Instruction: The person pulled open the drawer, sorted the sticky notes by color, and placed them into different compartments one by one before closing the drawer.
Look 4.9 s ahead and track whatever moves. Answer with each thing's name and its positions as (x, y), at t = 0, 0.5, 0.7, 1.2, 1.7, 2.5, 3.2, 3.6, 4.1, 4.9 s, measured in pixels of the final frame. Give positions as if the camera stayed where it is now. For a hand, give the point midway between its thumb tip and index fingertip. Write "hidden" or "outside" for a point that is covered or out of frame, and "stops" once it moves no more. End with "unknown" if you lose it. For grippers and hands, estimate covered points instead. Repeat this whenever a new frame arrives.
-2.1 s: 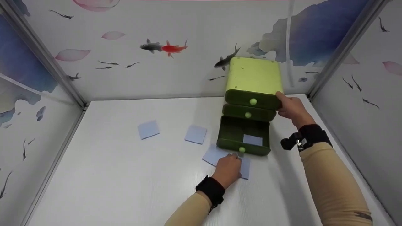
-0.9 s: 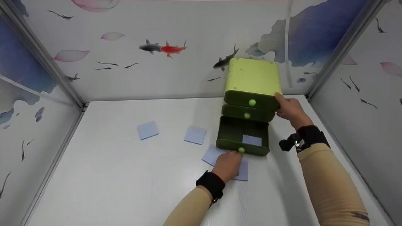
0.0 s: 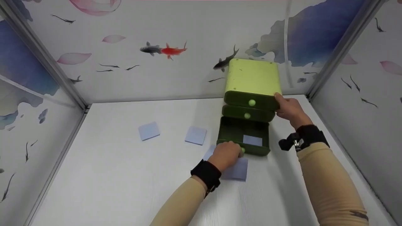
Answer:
blue sticky note pad: (237, 169) (236, 144) (238, 135) (238, 127) (236, 136) (236, 138) (231, 137) stops
blue sticky note pad: (209, 153) (209, 153) (209, 153) (209, 153) (209, 153) (209, 153) (209, 153) (209, 153) (209, 153) (218, 156)
left hand: (241, 157) (238, 134) (239, 126) (238, 121) (237, 130) (236, 133) (230, 129) (217, 135) (215, 154) (215, 158)

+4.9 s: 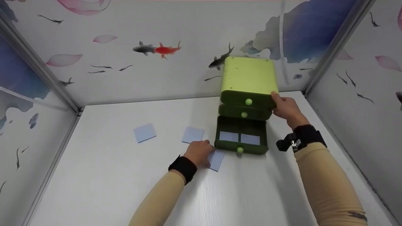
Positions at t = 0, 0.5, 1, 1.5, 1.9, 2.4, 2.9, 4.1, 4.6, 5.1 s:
blue sticky note pad: (215, 160) (214, 162) (214, 162) (213, 162) (211, 162) (209, 161) (208, 151) (230, 128) (234, 132) (234, 135)
left hand: (213, 158) (213, 157) (213, 157) (213, 156) (215, 150) (213, 148) (212, 139) (229, 120) (234, 125) (233, 130)

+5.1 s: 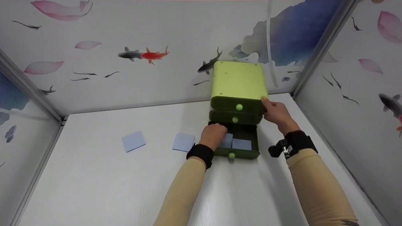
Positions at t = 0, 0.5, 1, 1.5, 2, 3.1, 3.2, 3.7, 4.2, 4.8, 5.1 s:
blue sticky note pad: (183, 142) (183, 142) (183, 142) (183, 142) (183, 142) (189, 145) (189, 145) (189, 147) stops
left hand: (225, 136) (223, 137) (221, 137) (215, 134) (200, 134) (190, 142) (190, 143) (189, 148) stops

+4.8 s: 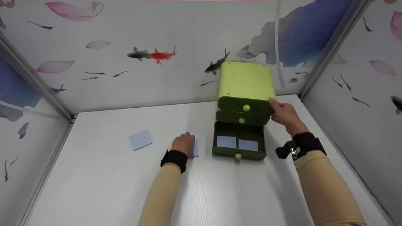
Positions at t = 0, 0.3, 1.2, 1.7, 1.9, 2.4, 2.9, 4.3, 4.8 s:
blue sticky note pad: (195, 148) (196, 147) (194, 146) (194, 146) (196, 144) (208, 133) (230, 137) (255, 144) (252, 146)
left hand: (195, 148) (195, 147) (196, 139) (197, 135) (199, 132) (211, 122) (233, 125) (254, 140) (252, 140)

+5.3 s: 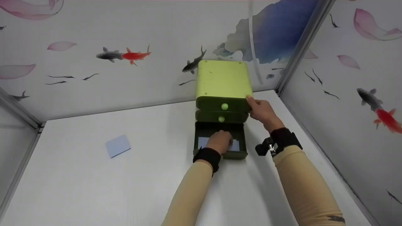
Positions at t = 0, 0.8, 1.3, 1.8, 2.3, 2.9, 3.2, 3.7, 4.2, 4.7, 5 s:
blue sticky note pad: (117, 146) (117, 146) (117, 146) (117, 146) (117, 146) (121, 146) (128, 147) stops
left hand: (232, 144) (219, 136) (190, 136) (164, 144) (138, 146) (133, 149) stops

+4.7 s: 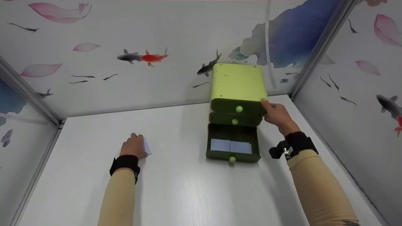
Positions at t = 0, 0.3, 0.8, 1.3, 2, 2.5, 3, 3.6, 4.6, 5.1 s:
blue sticky note pad: (146, 147) (146, 147) (146, 146) (146, 149) (157, 145) (174, 140) (195, 136) (219, 136) (226, 143) (226, 145)
left hand: (148, 147) (148, 146) (146, 141) (148, 138) (159, 133) (177, 128) (199, 124) (222, 126) (230, 136) (228, 139)

